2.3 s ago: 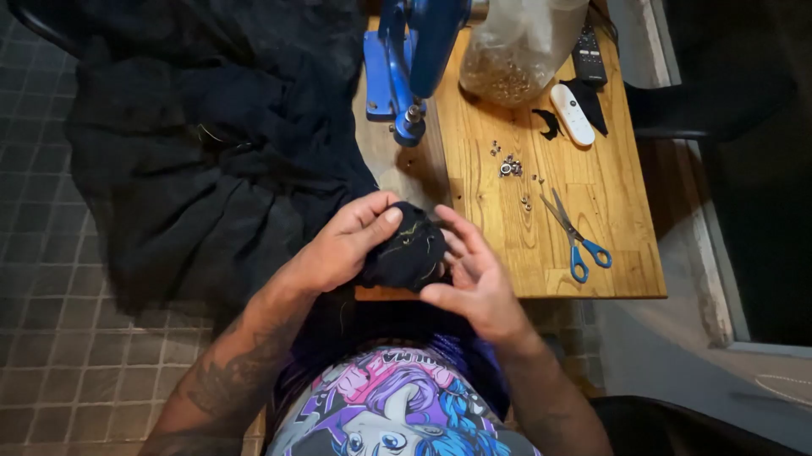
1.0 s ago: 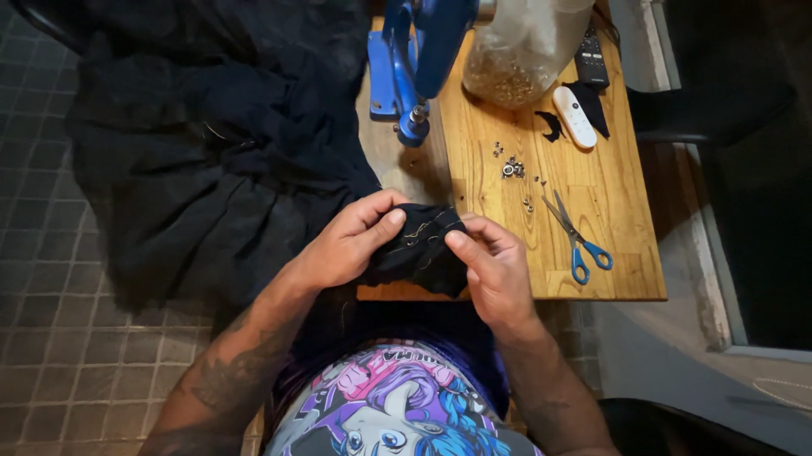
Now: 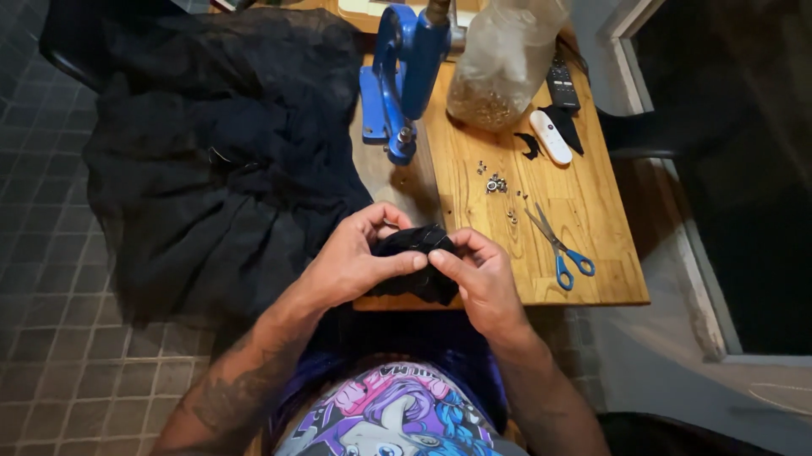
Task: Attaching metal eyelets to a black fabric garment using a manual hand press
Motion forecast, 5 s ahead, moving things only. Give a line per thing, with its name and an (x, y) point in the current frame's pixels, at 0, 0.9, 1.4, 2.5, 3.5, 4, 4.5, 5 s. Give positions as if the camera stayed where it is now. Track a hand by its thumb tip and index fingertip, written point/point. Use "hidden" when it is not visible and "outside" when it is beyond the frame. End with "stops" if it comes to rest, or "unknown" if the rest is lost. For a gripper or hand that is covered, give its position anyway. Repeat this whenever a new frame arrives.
left hand: (424, 267)/(413, 236) (416, 241)/(420, 224) (426, 245)/(414, 217) (410, 236)/(405, 221) (378, 208)/(390, 195) (392, 223)/(394, 202) (383, 212)/(392, 199) (376, 207)/(385, 195)
right hand: (429, 256)/(435, 250) (434, 243)/(432, 245) (440, 238)/(438, 241) (496, 188)/(497, 180) (421, 220)/(423, 213) (426, 212)/(421, 211) (425, 231)/(407, 214) (410, 243)/(414, 244)

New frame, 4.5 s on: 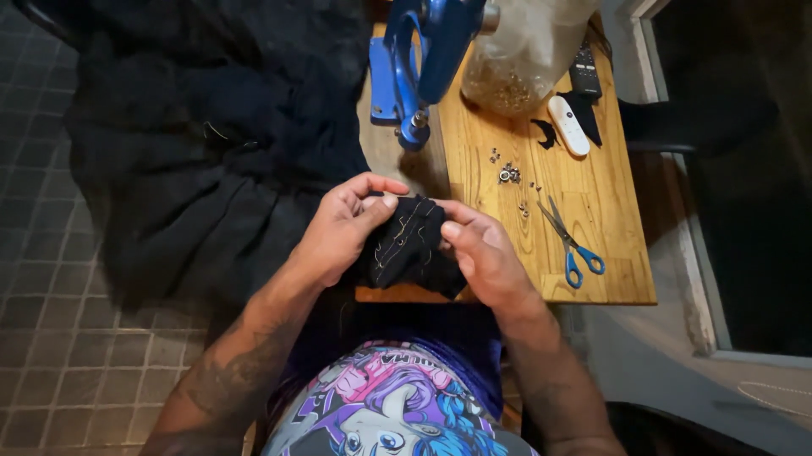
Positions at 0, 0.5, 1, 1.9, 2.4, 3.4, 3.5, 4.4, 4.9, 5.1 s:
blue-handled scissors: (567, 241) (567, 241) (567, 241) (567, 241) (567, 241) (567, 241) (567, 241) (570, 244) (557, 273) (543, 270)
left hand: (392, 202)/(401, 188) (384, 196)/(394, 184) (413, 250)/(409, 219) (427, 227)/(415, 235) (415, 217)/(410, 226) (443, 229)/(442, 225) (447, 233)/(447, 229) (413, 220)/(410, 220) stops
right hand: (438, 227)/(418, 206) (420, 237)/(424, 238) (449, 195)/(446, 200) (429, 231)/(437, 216) (441, 219)/(440, 216) (446, 221)/(448, 220) (447, 223)/(449, 224) (564, 277)/(582, 261) (554, 311)/(570, 273) (545, 310)/(558, 272)

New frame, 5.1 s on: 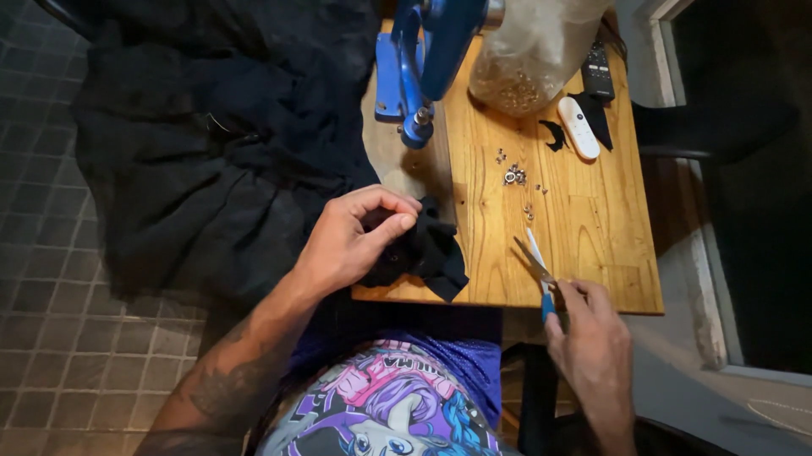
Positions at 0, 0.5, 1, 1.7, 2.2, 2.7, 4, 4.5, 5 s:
blue-handled scissors: (546, 277) (463, 259) (564, 236) (619, 263) stops
left hand: (412, 219)/(414, 220) (430, 227)/(430, 225) (388, 207)/(380, 209) (417, 217)/(416, 208) (396, 173)/(400, 177) (401, 165)/(409, 148) (403, 226)/(422, 195) (374, 285)/(380, 267) (352, 283)/(363, 271)
right hand: (546, 318)/(561, 280) (480, 297)/(479, 256) (563, 273)/(572, 239) (511, 244)/(506, 225) (438, 201)/(433, 197) (464, 170)/(465, 177) (437, 298)/(421, 285) (427, 306)/(444, 278) (460, 310)/(446, 311)

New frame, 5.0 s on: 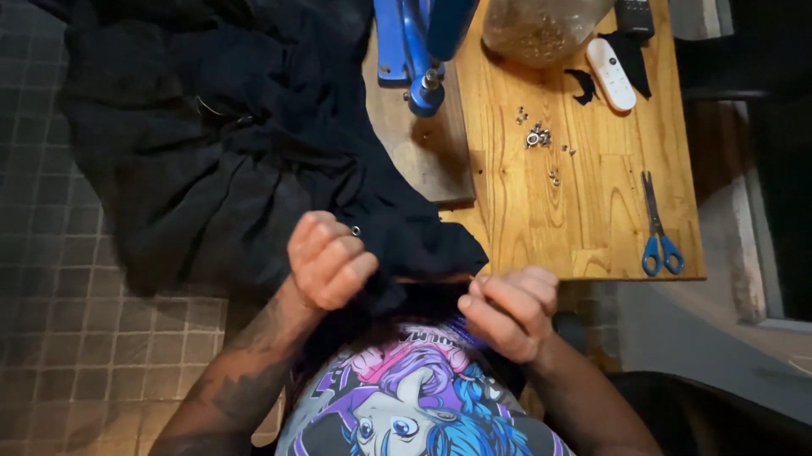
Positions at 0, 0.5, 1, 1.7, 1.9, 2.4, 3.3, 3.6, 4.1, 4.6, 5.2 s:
small metal eyelet: (565, 148) (565, 148) (565, 148) (565, 148) (565, 148) (565, 148) (565, 148) (565, 148) (521, 205) (465, 278) (430, 320)
left hand: (362, 277)/(373, 260) (356, 260)/(354, 264) (390, 323)/(371, 318) (395, 332)/(403, 309) (407, 321)/(401, 312) (395, 321)/(400, 309) (382, 344)/(425, 317) (401, 334)/(425, 328) (395, 335)/(418, 332) (373, 353)/(416, 323) (377, 343)/(418, 321)
right hand: (481, 298)/(465, 297) (429, 272)/(423, 254) (472, 269)/(457, 266) (461, 282)/(447, 282) (454, 283)/(447, 284) (443, 328)/(432, 317) (570, 188)/(575, 186) (574, 155)/(583, 144) (562, 151)/(572, 150) (464, 283)/(477, 258) (425, 331)/(440, 326)

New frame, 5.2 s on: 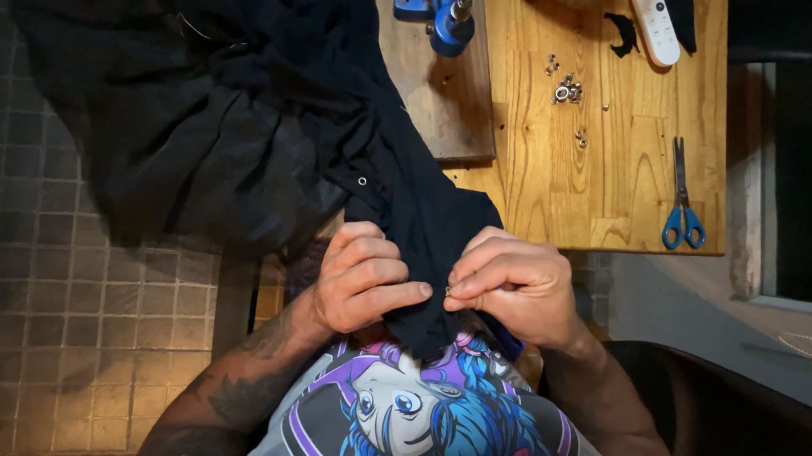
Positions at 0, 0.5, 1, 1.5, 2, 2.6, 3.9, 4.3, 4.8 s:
small metal eyelet: (448, 290) (443, 285) (436, 285) (428, 285) hidden hidden hidden hidden hidden
left hand: (386, 311)/(430, 288) (386, 302)/(425, 285) (388, 293)/(422, 288) (387, 302)/(421, 287) (420, 267)/(430, 240) (447, 99)/(439, 91) (454, 22)/(442, 14) (456, 13)/outside (457, 27)/(443, 8)
right hand: (440, 301)/(456, 296) (436, 297)/(448, 297) (427, 299)/(440, 297) (424, 297)/(433, 292) (422, 323)/(435, 247) (437, 126)/(458, 79) outside stops

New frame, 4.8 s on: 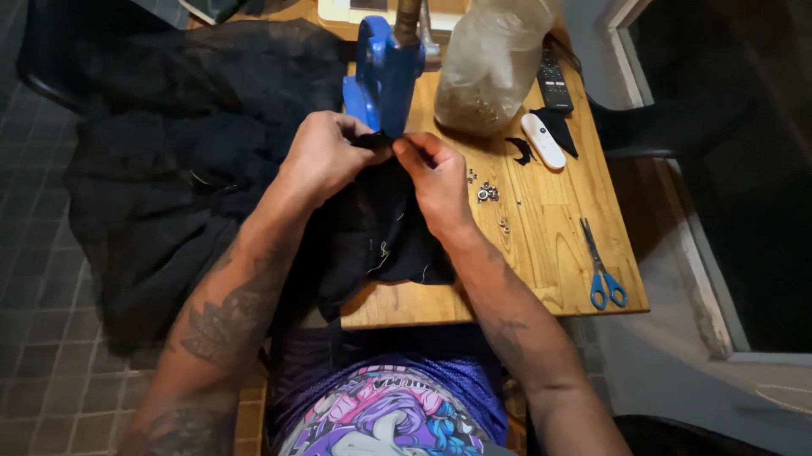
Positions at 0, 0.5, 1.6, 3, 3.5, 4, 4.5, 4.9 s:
metal lever of the blue hand press: (425, 20) (425, 20) hidden (455, 2) outside outside (451, 51) (453, 82)
left hand: (387, 158)/(377, 147) (385, 152)/(379, 141) (388, 147)/(387, 144) (390, 163)/(399, 146) (394, 161)/(396, 139) (394, 164)/(396, 140) (390, 171)/(396, 148) (389, 173)/(397, 150)
right hand: (394, 143)/(394, 142) (390, 137)/(395, 140) (402, 147)/(404, 151) outside unknown

